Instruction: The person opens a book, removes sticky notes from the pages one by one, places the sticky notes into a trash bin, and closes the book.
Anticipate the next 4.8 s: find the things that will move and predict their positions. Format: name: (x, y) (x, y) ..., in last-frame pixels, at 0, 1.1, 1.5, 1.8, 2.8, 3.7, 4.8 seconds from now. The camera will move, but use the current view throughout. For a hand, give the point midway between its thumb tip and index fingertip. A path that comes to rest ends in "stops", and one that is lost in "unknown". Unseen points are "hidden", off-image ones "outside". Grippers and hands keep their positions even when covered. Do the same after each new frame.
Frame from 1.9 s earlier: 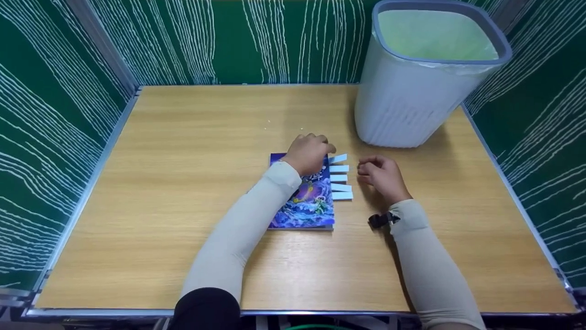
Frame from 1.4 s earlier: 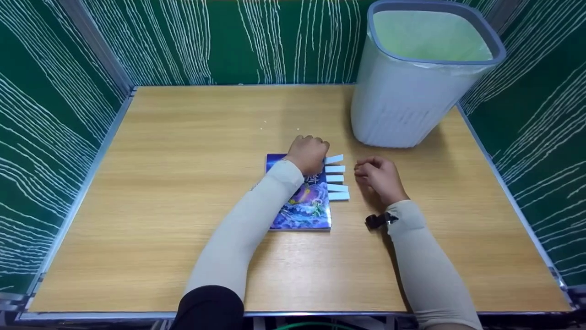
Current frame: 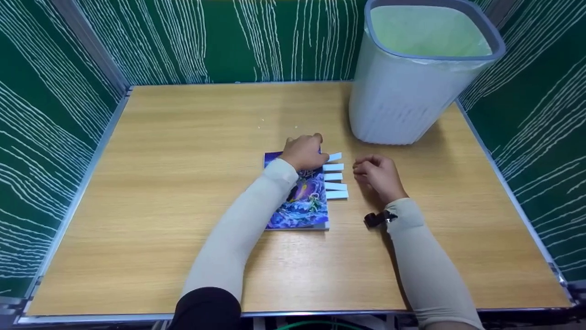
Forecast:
paperback book with blue cover: (296, 191) (294, 191) (294, 190) (286, 189) (275, 189) stops
yellow square sticky note: hidden hidden (297, 181) (297, 181) (297, 181) (296, 181) (295, 167)
left hand: (336, 147) (321, 145) (296, 133) (278, 136) (257, 148) (256, 164) (258, 167)
right hand: (369, 161) (370, 161) (370, 161) (370, 161) (317, 180) (310, 184) (320, 164)

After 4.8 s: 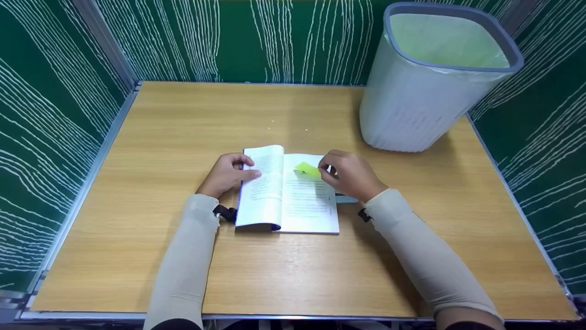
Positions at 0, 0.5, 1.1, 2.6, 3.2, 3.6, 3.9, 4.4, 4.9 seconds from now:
yellow square sticky note: (308, 171) (314, 159) (330, 137) (380, 58) (405, 31) (419, 22) (425, 25) (428, 35) (427, 40)
right hand: (333, 168) (338, 157) (357, 134) (412, 55) (436, 30) (452, 21) (459, 24) (459, 34) (459, 38)

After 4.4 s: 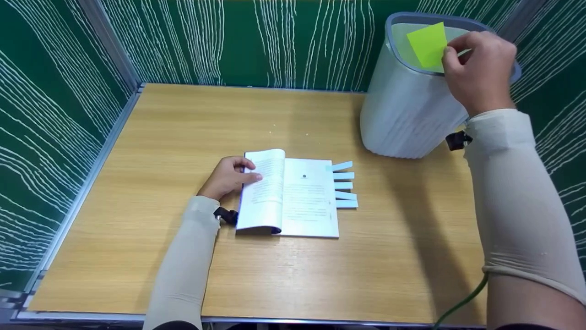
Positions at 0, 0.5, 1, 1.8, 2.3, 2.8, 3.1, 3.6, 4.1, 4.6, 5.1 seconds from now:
right hand: (459, 44) (458, 48) (457, 51) (436, 57) (405, 83) (383, 108) (378, 117) (374, 127) (369, 139) (367, 148) (358, 161)

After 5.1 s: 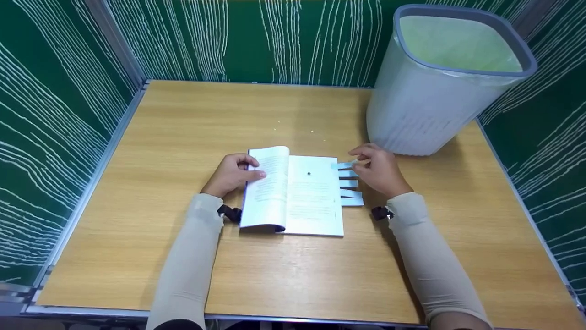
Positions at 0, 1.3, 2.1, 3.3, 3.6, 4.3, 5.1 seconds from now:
light blue sticky tab: (344, 166) (346, 163) (352, 153) (368, 124) (376, 111) (391, 85) (413, 57)
right hand: (363, 158) (363, 161) (372, 152) (393, 122) (399, 112) (417, 86) (441, 59)

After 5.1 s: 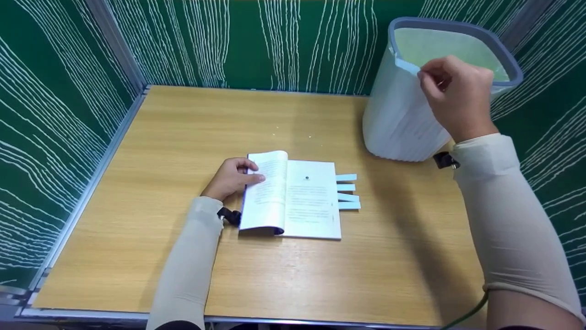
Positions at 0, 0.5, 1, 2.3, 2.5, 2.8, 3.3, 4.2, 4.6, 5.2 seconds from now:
light blue sticky tab: (407, 67) (424, 56) (439, 54) hidden hidden hidden hidden hidden hidden hidden
right hand: (433, 69) (448, 59) (460, 57) (460, 57) (460, 58) (460, 57) (439, 80) (361, 157) (351, 174) (349, 176)

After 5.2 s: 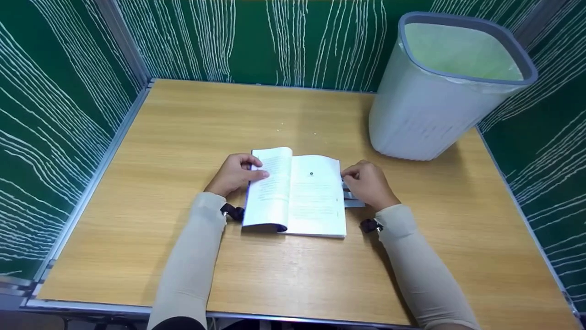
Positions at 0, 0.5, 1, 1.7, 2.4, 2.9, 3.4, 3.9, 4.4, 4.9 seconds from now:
yellow square sticky note: hidden (315, 197) (315, 197) (309, 200) (315, 192) (317, 189) (321, 181) (329, 166) (343, 144) (361, 120)
left hand: (277, 169) (277, 169) (270, 157) stops
right hand: (354, 174) (333, 171) (299, 187) (313, 200) (325, 189) (334, 182) (339, 174) (348, 164) (365, 147) (385, 123)

